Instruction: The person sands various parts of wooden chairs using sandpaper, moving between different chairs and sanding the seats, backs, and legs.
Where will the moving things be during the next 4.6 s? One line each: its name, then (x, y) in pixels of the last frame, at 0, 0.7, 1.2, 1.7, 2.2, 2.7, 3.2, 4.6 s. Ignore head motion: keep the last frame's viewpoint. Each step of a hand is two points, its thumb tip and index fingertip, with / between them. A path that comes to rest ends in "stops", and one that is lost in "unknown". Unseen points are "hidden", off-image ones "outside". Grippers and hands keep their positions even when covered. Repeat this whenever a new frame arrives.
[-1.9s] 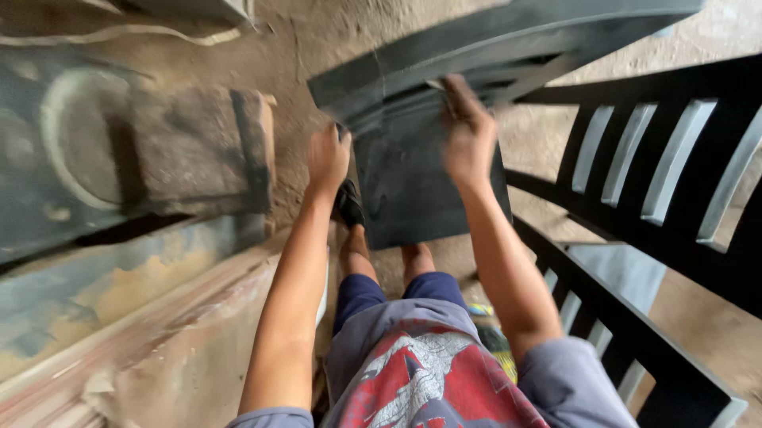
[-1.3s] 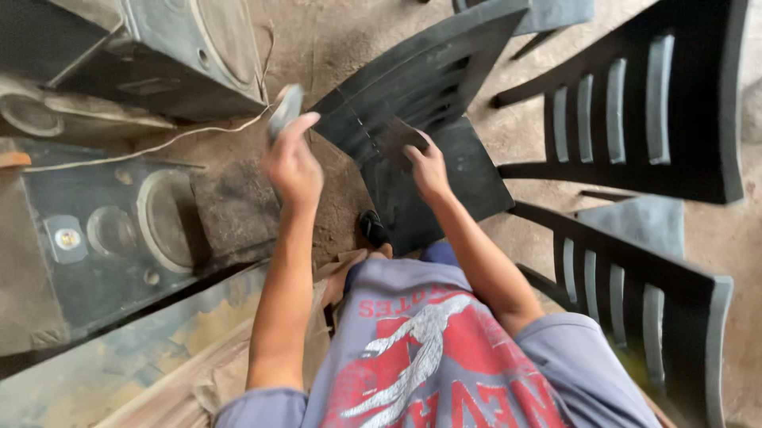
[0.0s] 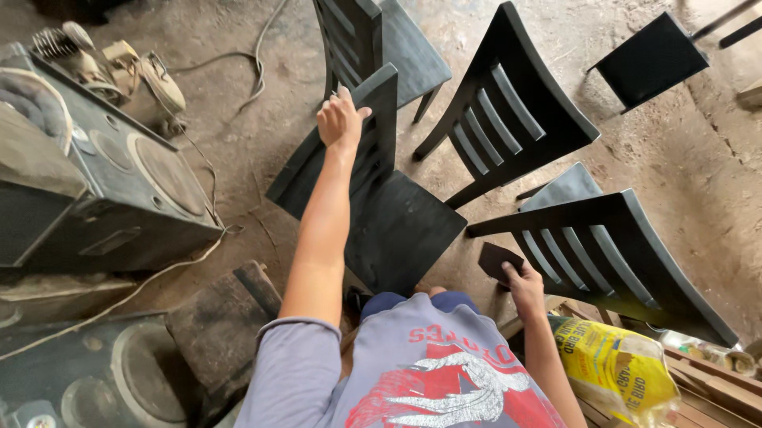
black wooden slat-back chair: (381, 196) (354, 199) (333, 223) (326, 224) (336, 205) (339, 231) (367, 222) (354, 260)
dark sandpaper sheet with pale backing: (499, 262) (413, 164) (324, 159) (310, 159) (347, 174) (352, 183) (372, 178) (369, 200)
folded gray and yellow sandpaper: (337, 92) (278, 156) (245, 191) (277, 154) (275, 159) (327, 224) hidden (363, 223)
left hand: (369, 109)/(345, 100) (327, 154)/(292, 158) (290, 199)/(253, 199) (281, 150)/(290, 164) (289, 160)/(286, 170) (359, 198)/(323, 215) (356, 187)/(324, 203) (382, 215)/(359, 218)
right hand: (507, 265)/(504, 259) (424, 165)/(410, 159) (338, 181)/(322, 160) (323, 181)/(309, 160) (357, 192)/(347, 173) (363, 203)/(354, 185) (387, 189)/(375, 179) (378, 210)/(371, 203)

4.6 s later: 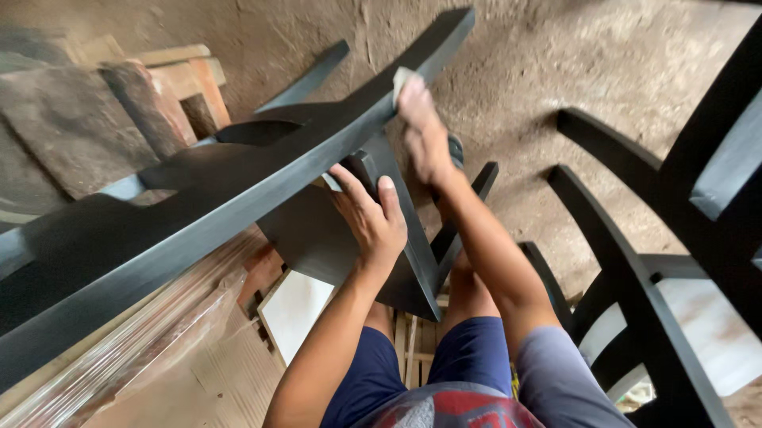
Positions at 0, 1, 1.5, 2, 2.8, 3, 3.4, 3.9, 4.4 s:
black wooden slat-back chair: (316, 178) (288, 258) (307, 273) (306, 273) (349, 291) (358, 273) (360, 259) (364, 243) (362, 271)
dark sandpaper sheet with pale backing: (404, 83) (399, 207) (428, 269) (367, 180) (430, 288) (457, 237) (474, 199) (486, 175) (483, 209)
folded gray and yellow sandpaper: (333, 182) (314, 184) (316, 193) (318, 187) (348, 227) (353, 224) (359, 210) (359, 214) (370, 211)
left hand: (389, 180)/(330, 161) (372, 186)/(322, 165) (371, 187)/(318, 172) (360, 193)/(320, 170) (393, 242)/(360, 217) (395, 242)/(363, 215) (402, 235)/(369, 211) (405, 238)/(372, 209) (422, 230)/(385, 204)
right hand: (407, 124)/(403, 93) (398, 233)/(389, 206) (433, 300)/(423, 276) (379, 201)/(377, 171) (436, 312)/(431, 292) (457, 262)/(455, 244) (478, 213)/(471, 199) (484, 183)/(479, 179) (481, 216)/(474, 216)

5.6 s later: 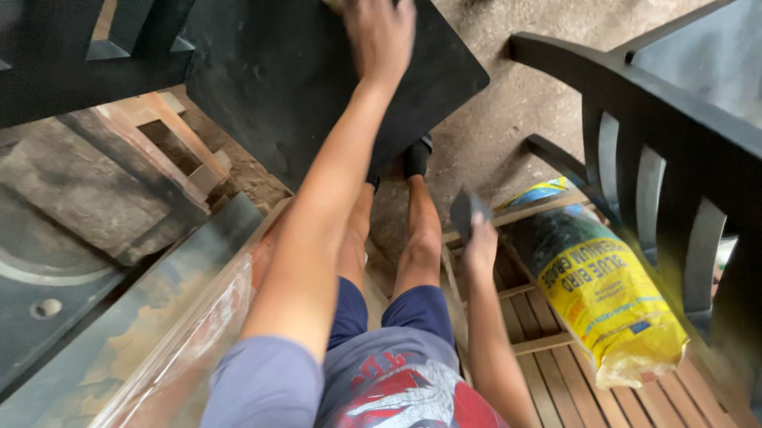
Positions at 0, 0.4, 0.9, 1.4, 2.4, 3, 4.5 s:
black wooden slat-back chair: (292, 59) (293, 104) (255, 113) (255, 113) (255, 113) (254, 115) (283, 97)
dark sandpaper sheet with pale backing: (466, 212) (485, 97) (341, 226) (526, 130) (478, 50) (324, 128) (288, 126)
folded gray and yellow sandpaper: (337, 5) (298, 181) (249, 246) (293, 218) (291, 158) (268, 164) (224, 137)
left hand: (408, 0)/outside (334, 197)/(309, 171) (280, 243)/(243, 237) (338, 233)/(292, 211) (346, 185)/(306, 154) (318, 175)/(287, 160) (236, 137)/(249, 136)
right hand: (480, 216)/(468, 213) (493, 88)/(483, 79) (342, 220)/(346, 219) (513, 126)/(517, 116) (472, 79)/(487, 45) (338, 137)/(319, 127) (293, 152)/(284, 150)

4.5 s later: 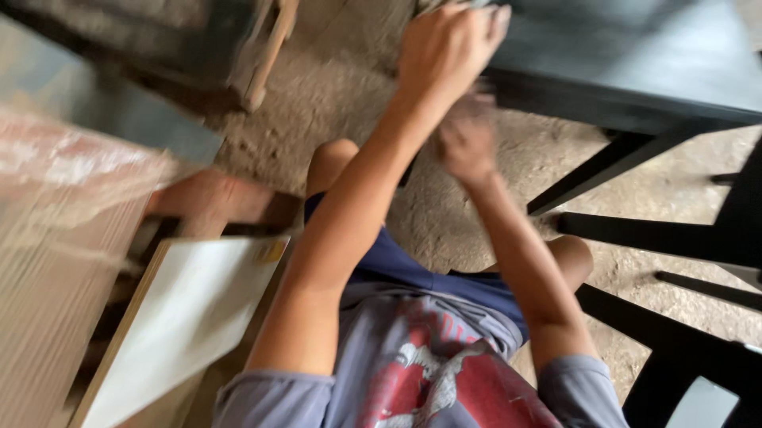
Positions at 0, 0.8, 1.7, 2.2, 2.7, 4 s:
black wooden slat-back chair: (583, 42) (609, 42) (591, 40) hidden hidden (607, 52)
dark sandpaper sheet with pale backing: (479, 93) (552, 107) (497, 111) (410, 184) (443, 108) (676, 172)
folded gray and yellow sandpaper: (476, 4) outside hidden hidden hidden outside
left hand: (500, 12)/(475, 41) (476, 4)/(457, 34) (420, 13)/outside unknown
right hand: (436, 121)/(434, 109) (505, 134)/(526, 115) (498, 126)/(501, 104) (417, 204)/(404, 191) (432, 126)/(445, 105) (659, 177)/(713, 169)

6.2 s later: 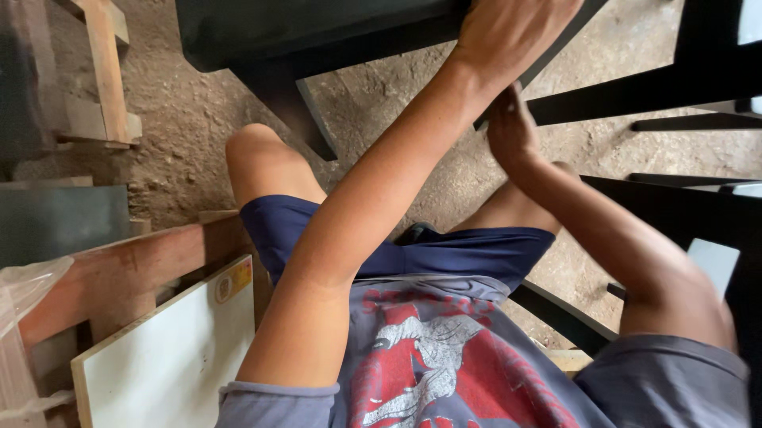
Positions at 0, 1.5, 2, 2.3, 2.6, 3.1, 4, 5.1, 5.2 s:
dark sandpaper sheet with pale backing: (512, 95) (492, 101) (631, 62) (477, 146) (588, 37) (312, 45) outside (408, 69) (410, 84)
right hand: (494, 123)/(497, 90) (471, 126)/(472, 104) (551, 61)/(574, 25) (486, 103)/(522, 82) (559, 47)/(603, 15) (326, 72)/(300, 45) outside (413, 120)/(426, 63) (414, 127)/(426, 74)

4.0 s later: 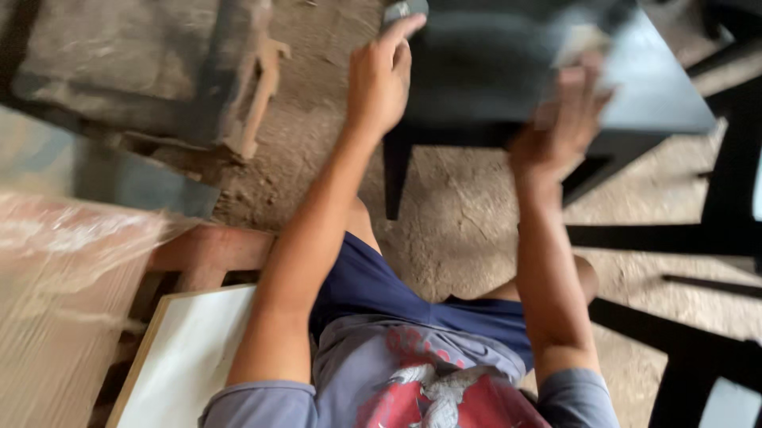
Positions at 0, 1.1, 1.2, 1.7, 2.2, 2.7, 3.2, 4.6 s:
black wooden slat-back chair: (512, 59) (503, 79) (502, 87) (518, 105) (534, 100) hidden hidden (503, 36)
dark sandpaper sheet with pale backing: (579, 50) (512, 154) (511, 163) (521, 188) (505, 248) (487, 238) (525, 167) (613, 69)
folded gray and yellow sandpaper: (405, 13) (381, 31) (382, 37) (383, 72) outside hidden hidden hidden
left hand: (407, 38)/(419, 9) (398, 36)/(416, 26) (397, 44)/(414, 35) (408, 108)/(391, 70) outside unknown
right hand: (548, 103)/(563, 73) (508, 185)/(524, 154) (507, 190)/(522, 160) (513, 214)/(520, 191) (522, 265)/(519, 252) (506, 252)/(494, 268) (546, 179)/(528, 195) (636, 75)/(625, 76)

